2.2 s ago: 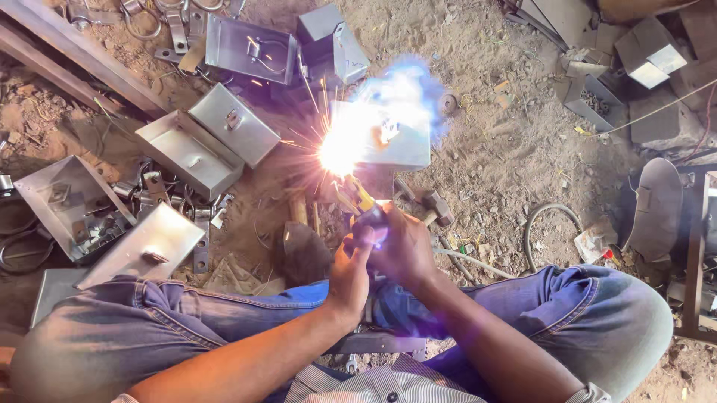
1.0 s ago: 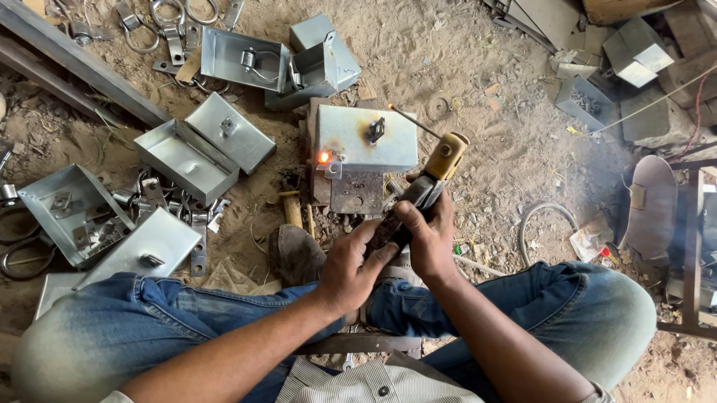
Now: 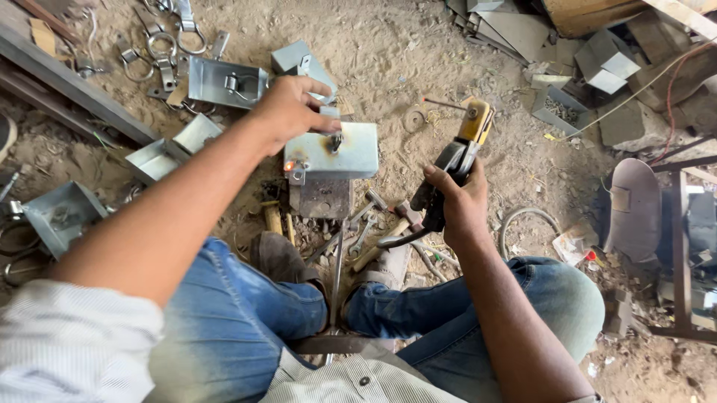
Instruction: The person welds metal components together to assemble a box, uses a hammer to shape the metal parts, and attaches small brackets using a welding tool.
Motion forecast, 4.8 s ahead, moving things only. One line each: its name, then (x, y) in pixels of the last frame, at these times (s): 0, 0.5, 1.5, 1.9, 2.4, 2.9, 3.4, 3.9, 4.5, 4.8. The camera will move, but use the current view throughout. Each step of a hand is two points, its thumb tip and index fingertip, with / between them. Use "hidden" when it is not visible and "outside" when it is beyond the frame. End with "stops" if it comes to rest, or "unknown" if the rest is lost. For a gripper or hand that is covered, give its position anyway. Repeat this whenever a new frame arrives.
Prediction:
yellow and black welding electrode holder: (457, 160) (438, 160) (423, 161) (416, 160) (413, 162) (397, 163) stops
small metal bracket with a hole: (329, 113) (352, 97) (358, 116) (350, 118) (357, 119) stops
left hand: (332, 127)/(332, 97) (354, 93)/(359, 87) (355, 118)/(363, 103) (353, 117)/(362, 108) (354, 108)/(358, 104) (355, 106)/(359, 100) (356, 108)/(360, 102) (359, 99)/(362, 99) (363, 91)/(361, 98) (363, 88)/(362, 98)
right hand: (427, 172)/(447, 160) (412, 171)/(431, 160) (396, 173)/(420, 161) (389, 175)/(416, 160) (384, 174)/(416, 157) (369, 177)/(399, 164) (370, 178)/(399, 166) stops

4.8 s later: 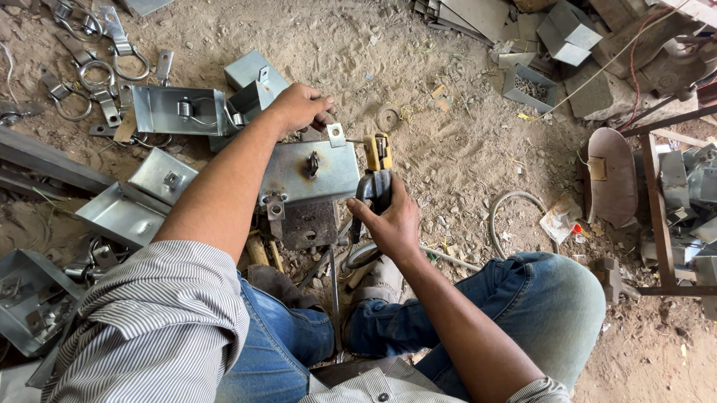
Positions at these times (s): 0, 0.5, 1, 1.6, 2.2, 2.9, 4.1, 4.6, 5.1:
yellow and black welding electrode holder: (378, 184) (377, 184) (377, 181) (376, 184) (388, 183) (397, 178) (359, 192) stops
left hand: (332, 102)/(332, 111) (331, 103)/(331, 112) (331, 101)/(330, 112) (331, 103)/(325, 112) (327, 101)/(327, 112) (328, 129)/(333, 127) (327, 331)/(325, 307) stops
right hand: (350, 204)/(383, 181) (351, 204)/(378, 186) (349, 202)/(382, 181) (345, 203)/(372, 191) (363, 197)/(386, 183) (369, 194)/(393, 178) (351, 219)/(366, 173) (351, 221)/(367, 177) (350, 218)/(375, 174)

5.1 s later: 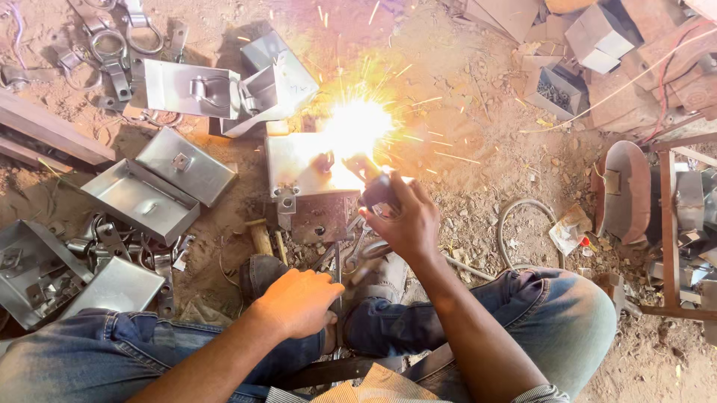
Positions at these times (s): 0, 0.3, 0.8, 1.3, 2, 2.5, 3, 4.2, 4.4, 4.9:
yellow and black welding electrode holder: (376, 185) (394, 192) (394, 191) (393, 188) (389, 189) (422, 182) (422, 202) (427, 275) stops
left hand: (331, 323)/(331, 299) (331, 322)/(331, 296) (330, 322)/(330, 298) (330, 324)/(330, 300) (332, 326)/(329, 302) (331, 323)/(331, 301) (329, 327)/(326, 299) (270, 257)/(266, 255) (251, 236)/(246, 234) (235, 212)/(235, 207)
right hand: (363, 210)/(392, 167) (372, 217)/(406, 177) (371, 214)/(397, 187) (377, 210)/(395, 194) (369, 212)/(392, 184) (401, 192)/(412, 184) (420, 192)/(420, 191) (431, 197)/(451, 191) (422, 170)/(434, 157) (418, 185)/(414, 174)

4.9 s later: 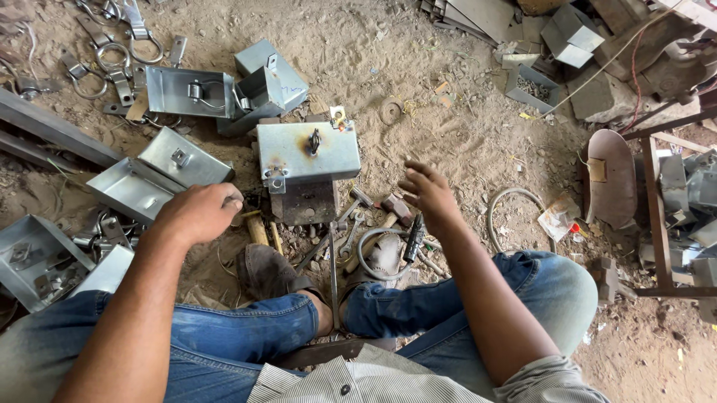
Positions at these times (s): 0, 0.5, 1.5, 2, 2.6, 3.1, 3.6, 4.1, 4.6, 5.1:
left hand: (237, 204)/(237, 200) (232, 198)/(231, 194) (197, 145)/(199, 136) (200, 144)/(204, 138) (202, 147)/(205, 140) (235, 144)/(234, 148) (243, 134)/(248, 147) (251, 144)/(262, 152) (252, 141)/(262, 149) (219, 110)/(250, 119)
right hand: (409, 172)/(405, 163) (385, 177)/(380, 168) (367, 160)/(354, 164) (359, 171)/(357, 170) (365, 161)/(356, 167) (366, 157)/(356, 160) (385, 143)/(350, 154) (378, 148)/(351, 156) (361, 159)/(357, 162) (371, 155)/(380, 112)

